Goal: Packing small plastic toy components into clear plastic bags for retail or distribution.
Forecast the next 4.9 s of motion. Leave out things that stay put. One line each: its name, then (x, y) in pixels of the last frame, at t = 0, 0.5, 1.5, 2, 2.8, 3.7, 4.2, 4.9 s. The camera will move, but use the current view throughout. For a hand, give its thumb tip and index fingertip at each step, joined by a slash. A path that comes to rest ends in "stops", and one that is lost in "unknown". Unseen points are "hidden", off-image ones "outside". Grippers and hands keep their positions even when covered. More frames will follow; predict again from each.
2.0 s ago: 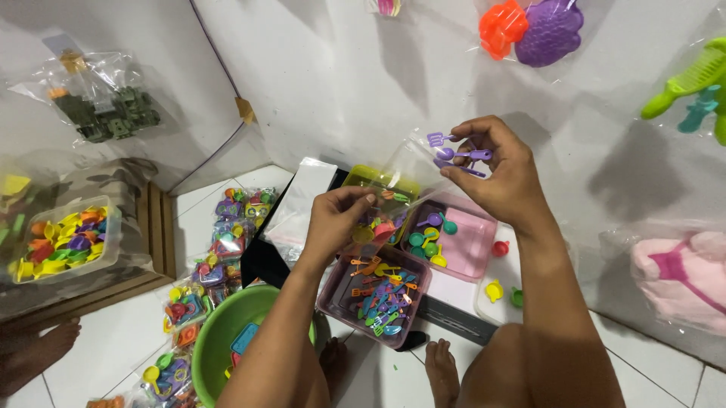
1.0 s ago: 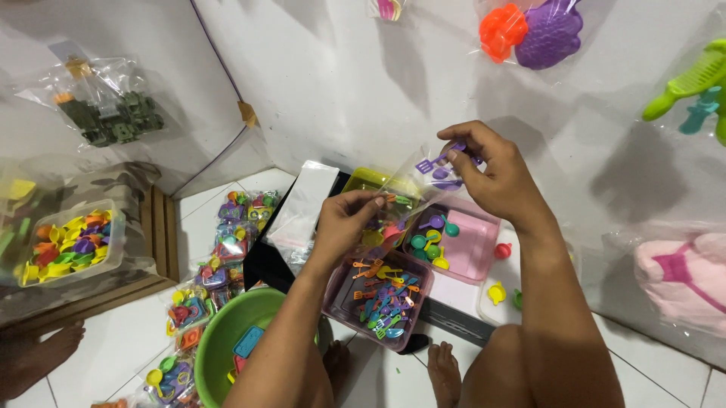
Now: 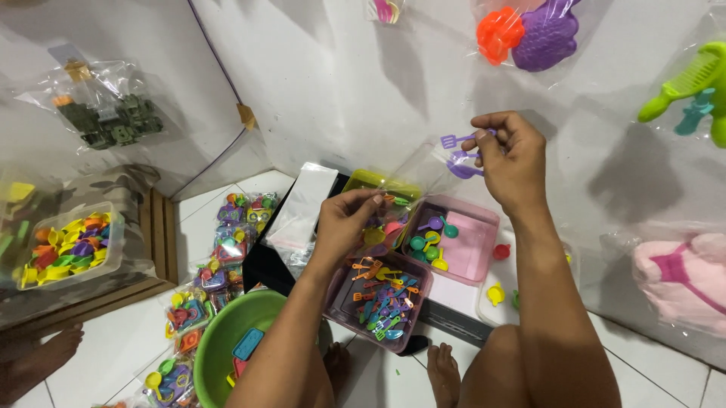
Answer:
purple toy utensil set: (463, 155) (468, 154) (461, 165) (444, 174) (433, 143) (434, 164) (446, 144) (390, 168)
clear bag with orange toy stove and pans: (402, 202) (401, 202) (400, 205) (398, 208) (394, 203) (392, 203) (393, 203) (386, 204)
right hand: (483, 134)/(474, 123) (491, 134)/(480, 126) (476, 143)/(464, 135) (458, 158)/(442, 153) (432, 164)/(440, 120) (442, 153)/(451, 143) (467, 136)/(463, 124) (424, 160)/(455, 109)

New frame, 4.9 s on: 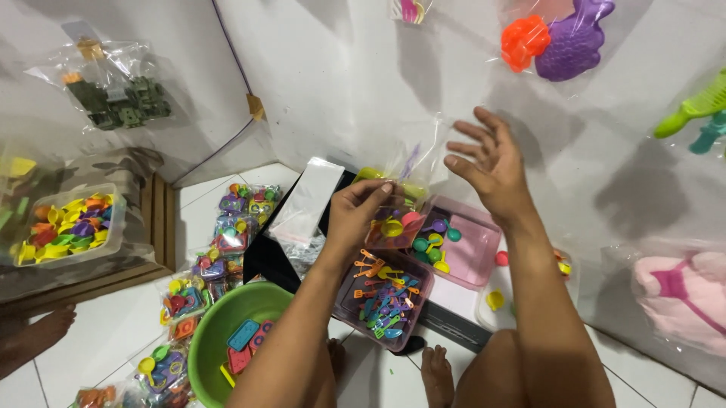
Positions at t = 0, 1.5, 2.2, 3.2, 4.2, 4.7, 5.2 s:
purple toy utensil set: (410, 165) (392, 176) (411, 188) (420, 180) (411, 201) (401, 197) (405, 195)
clear bag with orange toy stove and pans: (403, 202) (397, 219) (402, 220) (406, 215) stops
left hand: (397, 189)/(397, 182) (394, 202)/(401, 192) (396, 209)/(406, 203) (399, 200)/(403, 191) (409, 246)/(391, 179) (399, 242)/(396, 226) (409, 235)/(403, 217)
right hand: (446, 160)/(479, 111) (404, 173)/(401, 155) (418, 178)/(417, 165) (434, 164)/(434, 155) (423, 178)/(426, 167) (413, 192)/(415, 166) (414, 186)/(417, 172)

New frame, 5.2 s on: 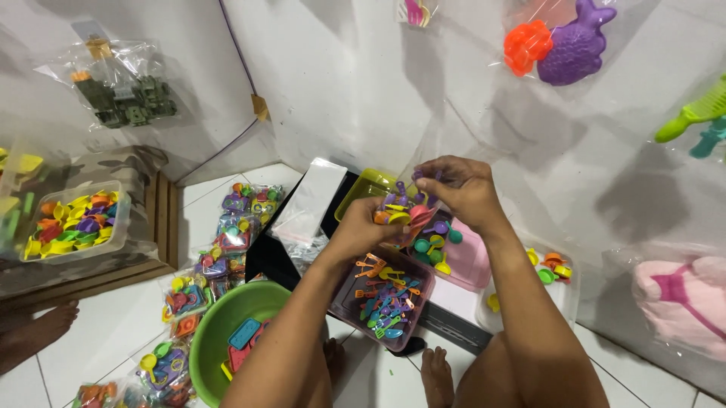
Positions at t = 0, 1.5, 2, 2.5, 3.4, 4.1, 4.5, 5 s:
purple toy utensil set: (407, 195) (410, 180) (413, 198) (410, 193) (406, 185) (406, 193) (406, 192) (417, 186)
left hand: (411, 235)/(405, 217) (416, 227)/(410, 207) (413, 233)/(412, 211) (413, 235)/(411, 213) (420, 230)/(411, 205) (421, 235)/(411, 205) (421, 233)/(411, 195) (418, 231)/(413, 201)
right hand: (416, 186)/(420, 173) (425, 178)/(431, 154) (415, 188)/(418, 179) (426, 182)/(426, 169) (426, 182)/(428, 174) (421, 183)/(424, 171) (426, 186)/(427, 172) (450, 151)/(450, 152)

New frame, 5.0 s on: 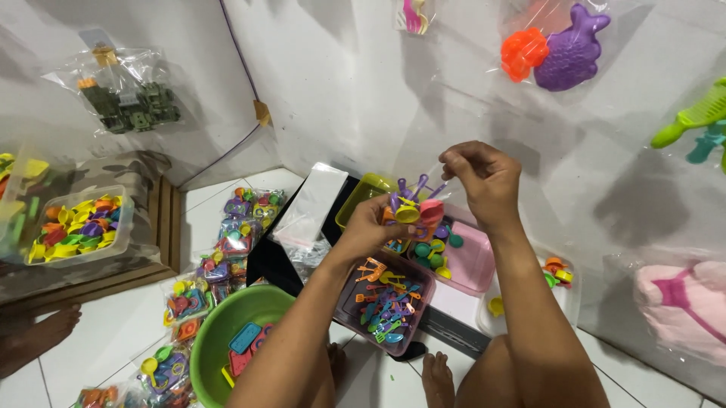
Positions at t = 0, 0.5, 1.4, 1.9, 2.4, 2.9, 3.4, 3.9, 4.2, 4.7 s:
purple toy utensil set: (415, 190) (407, 193) (404, 196) (401, 198) (404, 194) (403, 189) (403, 184) (401, 185) (404, 195) (393, 199)
clear bag with orange toy stove and pans: (415, 207) (412, 208) (413, 206) (411, 206) (410, 204) (409, 201) (410, 200) (408, 198) (408, 205) (400, 204)
left hand: (416, 235)/(411, 206) (417, 234)/(412, 204) (421, 233)/(412, 191) (420, 233)/(412, 202) (423, 233)/(415, 197) (417, 228)/(406, 191) (412, 219)/(400, 189) (406, 201)/(396, 186) (396, 190)/(398, 182) (380, 181)/(383, 180)
right hand: (447, 155)/(447, 156) (423, 178)/(423, 171) (423, 188)/(421, 178) (408, 194)/(411, 184) (410, 182)/(413, 176) (422, 178)/(424, 172) (433, 165)/(435, 162) (429, 175)/(432, 167) (427, 175)/(426, 169) (427, 172)/(424, 173)

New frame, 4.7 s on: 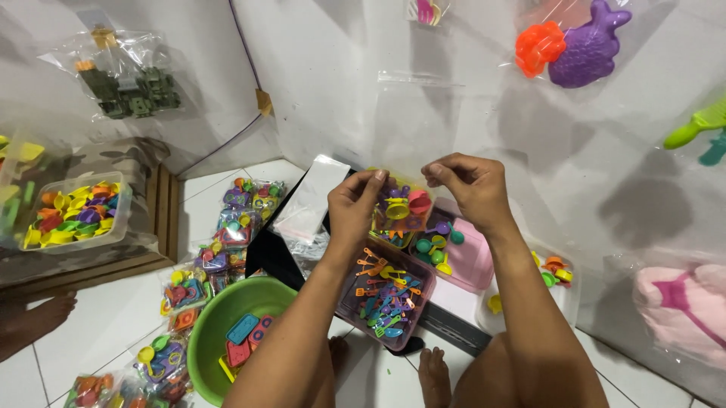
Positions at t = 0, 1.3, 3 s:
purple toy utensil set: (397, 193) (392, 188) (391, 169)
clear bag with orange toy stove and pans: (404, 198) (400, 191) (405, 183)
left hand: (384, 174)/(388, 174) (382, 179)/(381, 162) (404, 196)/(384, 169)
right hand: (433, 166)/(429, 167) (427, 177)/(430, 168) (419, 202)/(439, 145)

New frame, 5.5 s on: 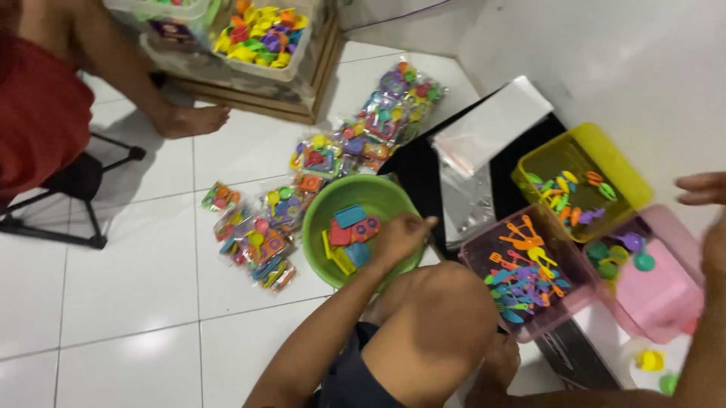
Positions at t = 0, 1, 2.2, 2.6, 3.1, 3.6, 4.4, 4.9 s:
empty clear plastic bag: (467, 202) (473, 194) (660, 222) (647, 217) (690, 149) (652, 159) (496, 41) (513, 31)
left hand: (426, 225)/(416, 229) (472, 170)/(470, 145) (711, 172)/(700, 165) (701, 168)/(685, 157) outside/(713, 140) (663, 146)/(630, 103) (501, 49)/(487, 31) (508, 36)/(493, 19)
right hand: outside/(698, 180) (572, 226)/(601, 168) outside outside (635, 174)/(668, 152) (666, 151)/(642, 138) (364, 219)/(366, 214) (383, 236)/(358, 220)

